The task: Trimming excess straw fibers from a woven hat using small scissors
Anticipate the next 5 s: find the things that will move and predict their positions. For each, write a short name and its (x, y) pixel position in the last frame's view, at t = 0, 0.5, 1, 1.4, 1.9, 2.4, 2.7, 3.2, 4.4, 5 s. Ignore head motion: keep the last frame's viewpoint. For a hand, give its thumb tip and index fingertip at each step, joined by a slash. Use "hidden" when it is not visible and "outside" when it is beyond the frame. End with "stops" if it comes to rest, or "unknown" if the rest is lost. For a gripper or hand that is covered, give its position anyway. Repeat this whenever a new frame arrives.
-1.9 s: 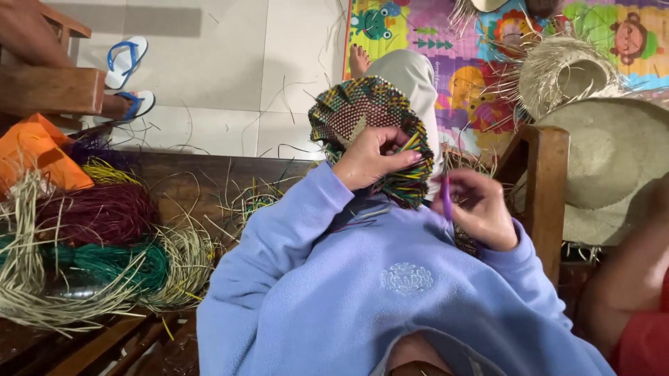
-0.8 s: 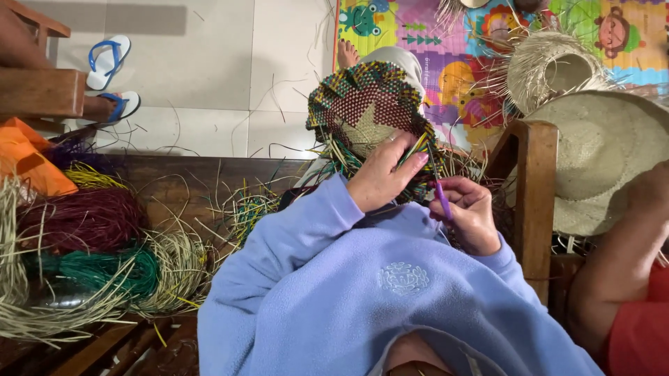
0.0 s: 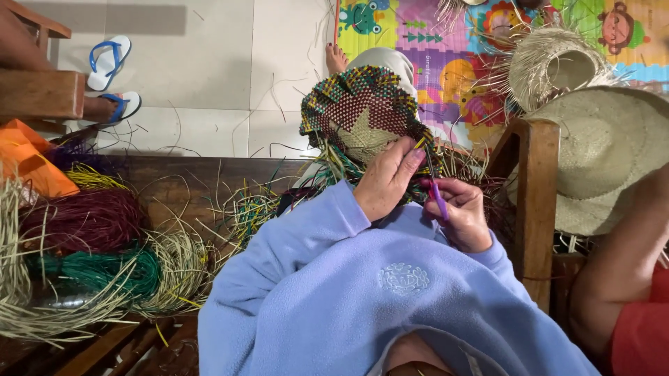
multicolored woven straw hat with star pattern: (365, 125) (362, 127) (362, 127) (364, 127) (364, 128) (367, 128) (370, 128) (372, 128) (336, 146) (335, 143)
small scissors with purple and pink handles: (435, 189) (431, 190) (434, 190) (438, 190) (440, 186) (442, 188) (470, 178) (461, 121) (413, 123) (408, 135)
left hand: (419, 154)/(420, 161) (416, 154)/(420, 162) (416, 154)/(418, 164) (416, 155)/(418, 164) (419, 160)/(421, 167) (418, 159)/(421, 167) (416, 154)/(420, 166) (195, 174)/(170, 158) (370, 154)/(360, 169) (380, 164)/(377, 165)
right hand: (425, 205)/(429, 183) (421, 204)/(426, 185) (425, 207)/(430, 187) (433, 209)/(436, 189) (434, 205)/(437, 184) (437, 206)/(441, 183) (446, 191)/(471, 160) (437, 129)/(458, 115) (391, 148)/(404, 125) (385, 156)/(401, 131)

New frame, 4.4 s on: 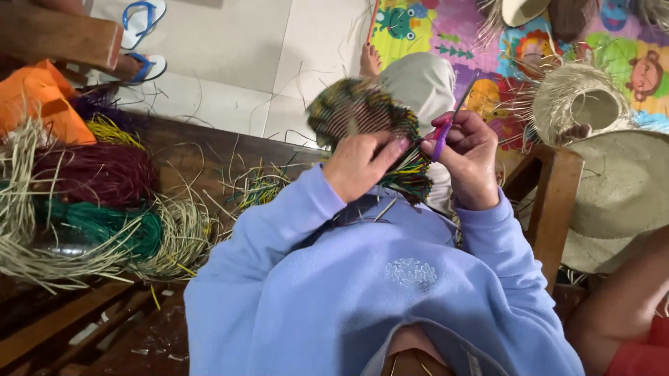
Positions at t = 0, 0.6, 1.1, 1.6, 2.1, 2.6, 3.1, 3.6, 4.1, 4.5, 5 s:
multicolored woven straw hat with star pattern: (368, 134) (367, 131) (377, 128) (382, 127) (383, 127) (385, 124) (392, 117) (401, 119) stops
small scissors with purple and pink handles: (448, 122) (442, 133) (460, 190) (457, 188) (454, 188) (456, 180) (449, 182) (451, 195) (450, 196) stops
left hand: (404, 145)/(389, 160) (410, 158)/(406, 159) (415, 145)/(412, 152) (423, 149)/(423, 150) (425, 160)/(423, 160) (423, 153)/(425, 161) (425, 157)/(424, 157) (432, 158)/(435, 160) (433, 159)/(434, 164) (434, 161)/(435, 167) (434, 164)/(438, 172)
right hand: (422, 144)/(439, 123) (416, 150)/(436, 128) (462, 213)/(454, 194) (476, 205)/(451, 203) (463, 212)/(449, 195) (470, 202)/(450, 189) (457, 200)/(440, 188) (455, 216)/(436, 201) (452, 217)/(439, 196) (447, 218)/(441, 198) (450, 220)/(442, 202)

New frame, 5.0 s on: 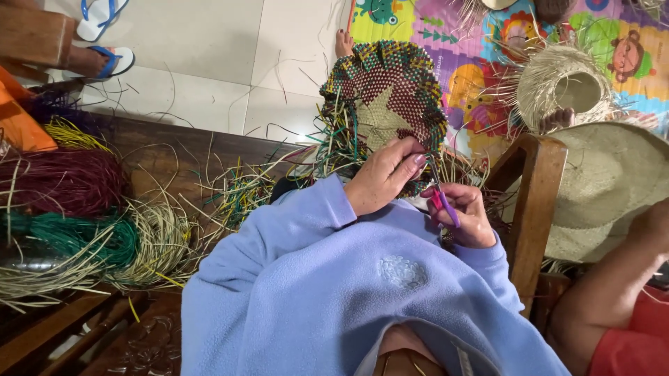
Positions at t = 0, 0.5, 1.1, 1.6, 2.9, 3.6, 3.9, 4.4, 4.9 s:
multicolored woven straw hat with star pattern: (383, 113) (382, 112) (388, 115) (386, 117) (351, 121) (352, 121) (353, 118) (352, 119) (347, 121)
small scissors with purple and pink handles: (438, 192) (435, 189) (460, 161) (466, 135) (427, 123) (422, 146) (420, 146) (417, 145) (413, 146)
left hand: (419, 157)/(423, 164) (421, 157)/(423, 168) (416, 153)/(420, 161) (172, 140)/(169, 141) (394, 150)/(391, 150) (396, 154)/(397, 157) (398, 164)/(397, 152) (371, 168)/(387, 164) (385, 162)/(384, 156)
right hand: (436, 212)/(428, 194) (430, 208)/(422, 187) (434, 166)/(460, 150) (444, 141)/(466, 125) (402, 136)/(418, 114) (404, 150)/(422, 134) (404, 148)/(417, 133) stops

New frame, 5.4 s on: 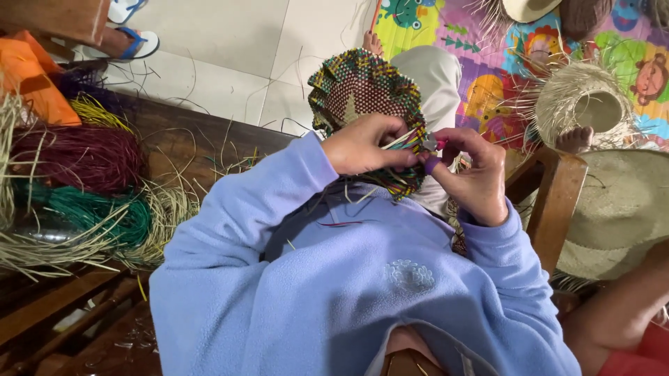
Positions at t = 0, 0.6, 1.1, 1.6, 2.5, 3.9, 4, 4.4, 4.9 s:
multicolored woven straw hat with star pattern: (368, 118) (395, 112) (402, 110) (408, 105) (410, 102) (409, 124) (412, 125) (416, 122) (399, 124)
small scissors with purple and pink handles: (433, 150) (458, 199) (458, 196) (462, 187) (453, 193) (479, 186) (478, 178) (489, 153) (481, 142)
left hand: (416, 164)/(407, 157) (435, 145)/(433, 150) (445, 146)/(441, 153) (448, 152)/(441, 163) (447, 155)/(438, 165) (432, 153)/(429, 162) (432, 151)/(431, 162) (284, 109)/(286, 91) (269, 206)/(260, 209)
right hand: (419, 155)/(432, 139) (451, 220)/(444, 201) (456, 216)/(447, 199) (460, 209)/(458, 193) (444, 210)/(444, 192) (459, 193)/(480, 172) (450, 178)/(479, 160) (463, 155)/(488, 146) (448, 146)/(475, 129)

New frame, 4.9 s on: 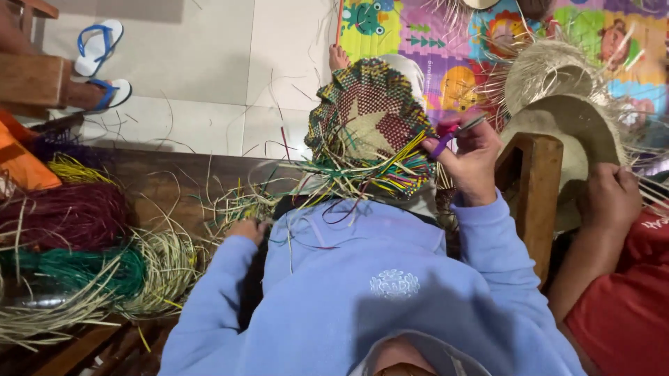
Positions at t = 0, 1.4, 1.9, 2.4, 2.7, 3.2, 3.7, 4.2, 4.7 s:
multicolored woven straw hat with star pattern: (370, 128) (357, 139) (356, 139) (359, 134) (362, 131) stops
small scissors with purple and pink handles: (452, 134) (425, 126) (422, 133) (431, 128) (449, 181) (451, 164) (451, 163) (451, 164) (453, 178)
left hand: (264, 224)/(256, 228) (389, 158)/(387, 152) (392, 158)/(388, 155) (394, 146)/(396, 148) (395, 148)/(397, 145) (401, 149)/(401, 145) (401, 155)/(402, 152) (402, 155)/(400, 156) (405, 160)/(405, 156)
right hand: (421, 142)/(444, 121) (397, 143)/(412, 118) (395, 146)/(410, 124) (409, 145)/(420, 119) (455, 208)/(443, 181) (466, 180)/(448, 167) (470, 181)/(448, 169) (473, 181)/(452, 167) (466, 193)/(449, 178)

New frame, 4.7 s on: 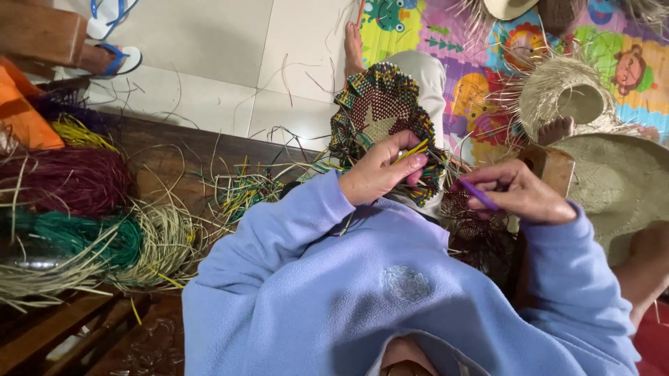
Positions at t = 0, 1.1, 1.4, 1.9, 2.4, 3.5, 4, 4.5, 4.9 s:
multicolored woven straw hat with star pattern: (385, 127) (398, 128) (396, 128) (395, 131) (395, 132) (406, 129) (401, 117) (388, 130) (370, 134)
small scissors with purple and pink handles: (464, 185) (459, 209) (457, 206) (459, 198) (453, 198) (488, 149) (474, 140) (467, 145) (445, 173)
left hand: (421, 161)/(422, 157) (433, 157)/(439, 170) (437, 162)/(439, 174) (439, 164)/(442, 177) (437, 164)/(442, 176) (279, 116)/(289, 115) (256, 229)/(252, 225) (276, 146)/(274, 138) (399, 153)/(395, 148)
right hand: (475, 201)/(460, 184) (463, 233)/(446, 220) (461, 227)/(442, 214) (462, 219)/(449, 202) (450, 219)/(443, 202) (466, 153)/(490, 145) (449, 139)/(476, 127) (435, 151)/(459, 136) (413, 176)/(438, 160)

